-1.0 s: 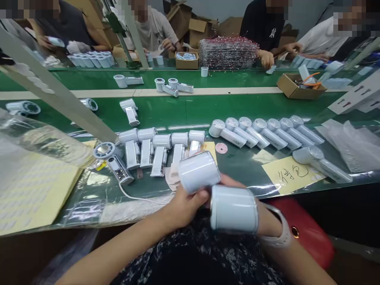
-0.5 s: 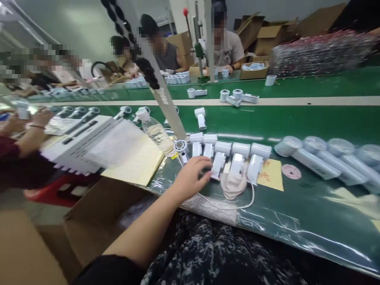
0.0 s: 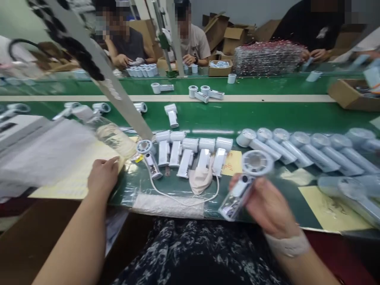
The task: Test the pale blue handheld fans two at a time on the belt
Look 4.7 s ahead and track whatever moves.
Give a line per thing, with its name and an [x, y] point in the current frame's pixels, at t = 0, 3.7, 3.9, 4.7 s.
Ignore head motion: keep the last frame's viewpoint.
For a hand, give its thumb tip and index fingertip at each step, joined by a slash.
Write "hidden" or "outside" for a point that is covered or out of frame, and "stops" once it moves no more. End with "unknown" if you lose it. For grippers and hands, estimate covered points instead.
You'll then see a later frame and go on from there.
pale blue handheld fan: [246, 182] [259, 171] [249, 171] [211, 173]
bubble wrap bag: hidden [172, 162] [168, 162] [172, 177]
right hand: [259, 181]/[247, 176] [250, 172]/[252, 170] unknown

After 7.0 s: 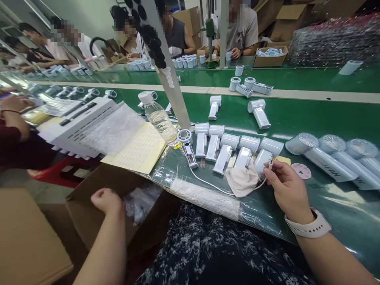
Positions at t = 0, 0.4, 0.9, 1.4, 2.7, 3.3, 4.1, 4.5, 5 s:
white charging cable: [229, 193] [232, 193] [255, 185] [254, 184] [228, 214] [228, 214] [254, 222] [203, 177] [203, 177]
pale blue handheld fan: [214, 105] [214, 105] [243, 101] [258, 99] [239, 142] [239, 151] [250, 149] [257, 160] [260, 165]
pale blue handheld fan: [259, 112] [259, 112] [259, 112] [330, 98] [255, 133] [250, 140] [258, 141] [302, 173] [301, 183]
left hand: [101, 171]/[99, 171] [199, 126]/[198, 119] unknown
right hand: [264, 169]/[265, 166] [269, 165]/[264, 168] [269, 159]/[263, 165] [268, 160]/[263, 166] [251, 184]/[247, 202] [259, 186]/[255, 207] [279, 198]/[275, 217] [292, 199]/[283, 169] [288, 199]/[286, 179]

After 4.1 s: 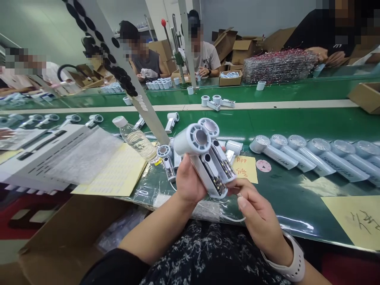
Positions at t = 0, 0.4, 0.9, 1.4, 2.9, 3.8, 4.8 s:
white charging cable: [229, 219] [181, 188] stops
pale blue handheld fan: [200, 157] [211, 164] [214, 167] [217, 167] [216, 171] [222, 173] [230, 185]
pale blue handheld fan: [216, 149] [251, 168] [253, 176] [249, 177] [253, 180] [258, 181] [265, 197]
left hand: [188, 152]/[214, 150] [215, 170]/[219, 164] [224, 187]/[223, 169] [226, 187]/[225, 169] [223, 181]/[222, 175] [227, 183]/[224, 177] [231, 192]/[231, 188]
right hand: [239, 191]/[241, 209] [244, 189]/[240, 167] [245, 191]/[244, 175] [245, 190]/[240, 181] [250, 184]/[244, 189] [265, 179]/[248, 187] [266, 185]/[257, 197]

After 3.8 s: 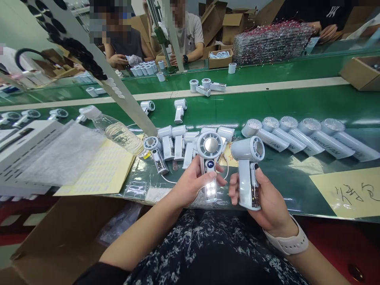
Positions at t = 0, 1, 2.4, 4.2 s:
pale blue handheld fan: [210, 162] [216, 175] [226, 171] [117, 148]
pale blue handheld fan: [248, 168] [256, 183] [254, 176] [342, 171]
left hand: [217, 173]/[215, 166] [219, 182]/[221, 176] [223, 183]/[227, 165] [155, 168]/[149, 143]
right hand: [256, 165]/[239, 174] [257, 171]/[247, 184] [258, 167]/[245, 160] [348, 170]/[331, 153]

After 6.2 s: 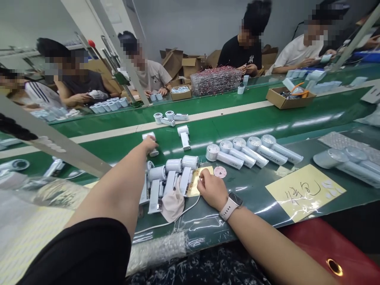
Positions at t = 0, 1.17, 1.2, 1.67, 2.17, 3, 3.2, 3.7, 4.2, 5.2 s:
white charging cable: [178, 217] [162, 274] [162, 276] [161, 271] [167, 258] [128, 242] stops
pale blue handheld fan: [184, 136] [148, 174] [148, 174] [164, 177] [158, 183] [198, 178] [211, 188] [206, 196] [207, 200] [210, 199]
pale blue handheld fan: hidden [134, 185] [135, 187] [151, 188] [140, 196] [153, 192] [156, 191] [168, 200] [165, 201] [176, 200]
right hand: [201, 181]/[200, 179] [160, 243]/[160, 247] [158, 245]/[160, 250] [166, 230]/[173, 247] [169, 227]/[173, 245] [185, 223]/[185, 200] [196, 212]/[197, 201] [197, 224]/[193, 211] [194, 229]/[192, 221] [201, 212]/[197, 216]

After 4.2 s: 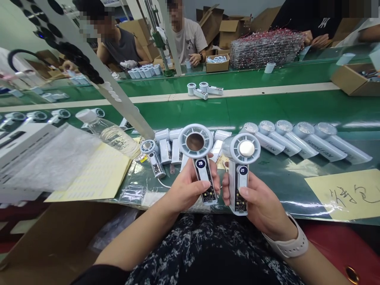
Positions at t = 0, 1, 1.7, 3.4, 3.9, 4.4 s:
pale blue handheld fan: [242, 169] [241, 171] [245, 173] hidden [262, 167] [269, 173]
pale blue handheld fan: [200, 161] [207, 163] [212, 167] [218, 166] [212, 166] [218, 167]
left hand: [214, 184]/[212, 160] [215, 174]/[214, 167] [206, 163]/[212, 160] [217, 171]/[223, 161] [213, 167]/[217, 158] [216, 171]/[222, 159]
right hand: [236, 187]/[229, 181] [237, 177]/[229, 181] [255, 168]/[234, 172] unknown

